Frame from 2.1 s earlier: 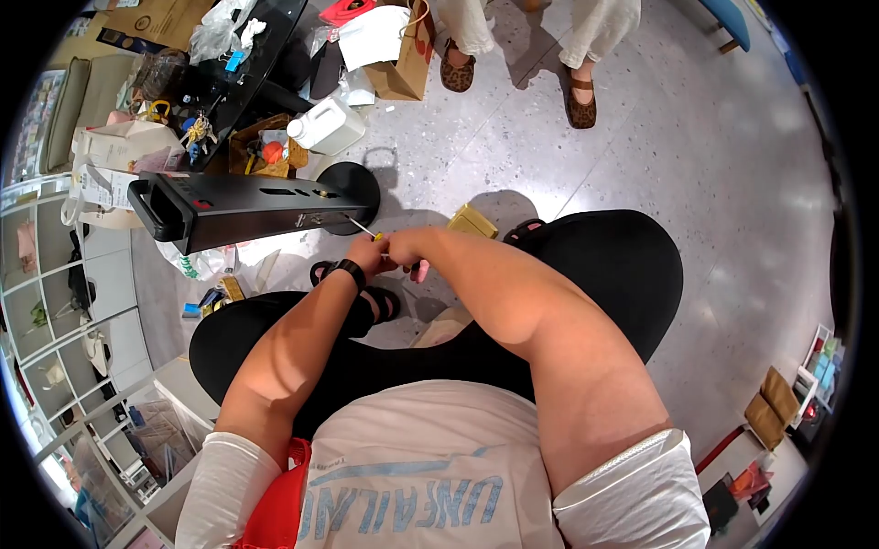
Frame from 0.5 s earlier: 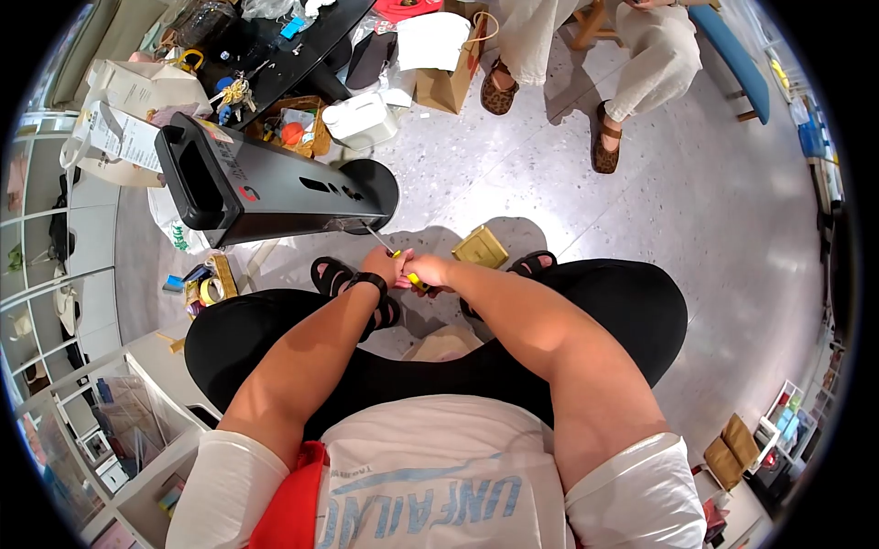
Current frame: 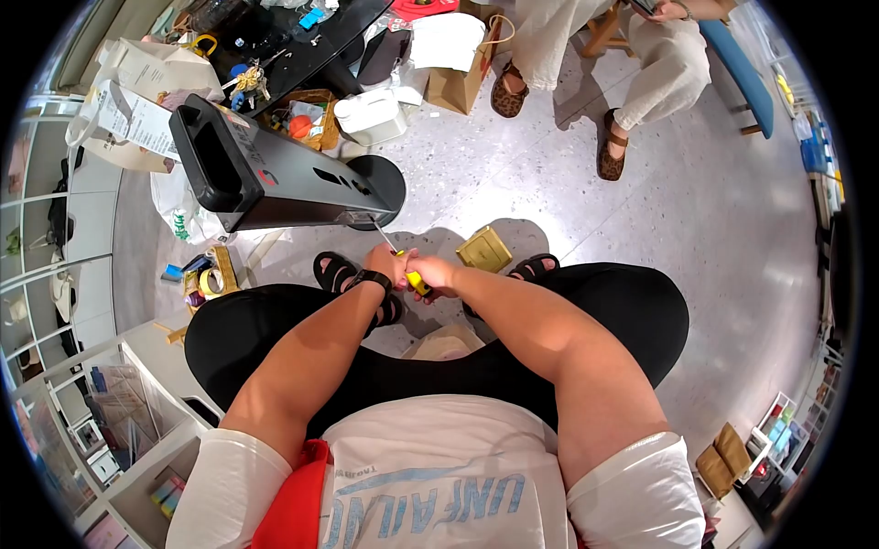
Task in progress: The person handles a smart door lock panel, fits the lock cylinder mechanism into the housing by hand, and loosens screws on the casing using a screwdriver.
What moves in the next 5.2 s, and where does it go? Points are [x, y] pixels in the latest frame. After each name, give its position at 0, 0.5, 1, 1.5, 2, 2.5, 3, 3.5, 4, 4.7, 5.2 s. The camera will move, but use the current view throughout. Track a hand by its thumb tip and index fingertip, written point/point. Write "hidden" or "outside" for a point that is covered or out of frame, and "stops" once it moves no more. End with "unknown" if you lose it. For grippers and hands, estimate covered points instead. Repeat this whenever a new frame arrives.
yellow-handled screwdriver: [402, 258] [406, 249] [408, 256] [415, 255] [415, 252] [415, 252] [419, 240] [431, 228] [428, 225] [425, 238] [429, 227]
left hand: [417, 251]/[397, 260] [421, 243]/[405, 259] [414, 246]/[408, 257] [414, 245]/[414, 249] [415, 242]/[416, 245] [413, 242]/[416, 244] [414, 233]/[421, 232] [425, 218]/[427, 219] [424, 219]/[427, 218] [426, 225]/[422, 231] [426, 215]/[422, 219]
right hand: [404, 269]/[405, 279] [405, 271]/[406, 273] [403, 270]/[404, 271] [414, 274]/[414, 276] [414, 275]/[420, 268] [412, 275]/[418, 269] [426, 265]/[429, 257] [435, 245]/[436, 240] [433, 246]/[447, 250] [424, 255]/[431, 255] [433, 246]/[440, 244]

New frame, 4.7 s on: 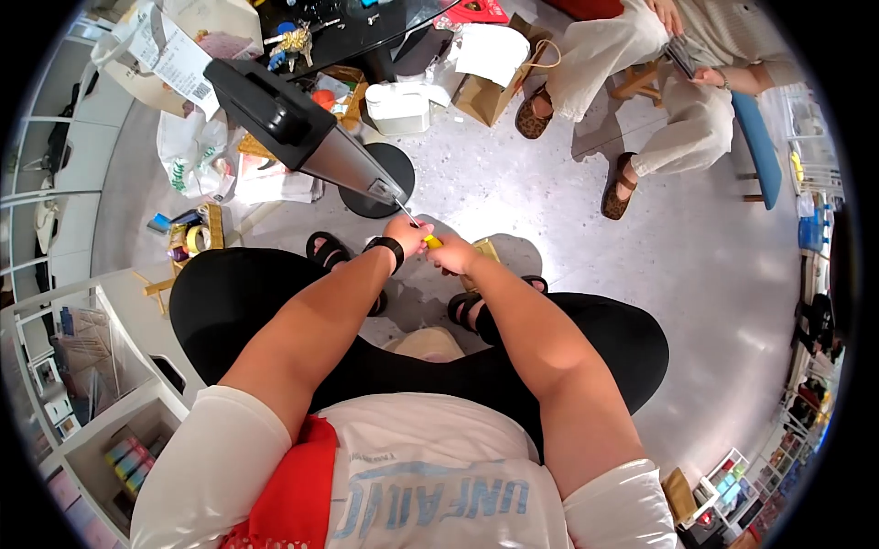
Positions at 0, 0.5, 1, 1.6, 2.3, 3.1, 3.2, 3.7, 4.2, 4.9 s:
left hand: [432, 226]/[427, 231] [434, 216]/[428, 219] [432, 219]/[427, 219] [434, 217]/[429, 225] [443, 216]/[434, 223] [429, 225]/[427, 231] [430, 225]/[429, 228] [434, 221]/[433, 222] [430, 217]/[432, 214] [427, 210]/[426, 210]
right hand: [425, 256]/[431, 257] [436, 249]/[442, 247] [430, 258]/[430, 259] [430, 249]/[441, 244] [444, 245]/[456, 235] [437, 263]/[448, 245] [433, 259]/[442, 253] [437, 257]/[443, 248] [439, 250]/[448, 245] [433, 252]/[438, 248]

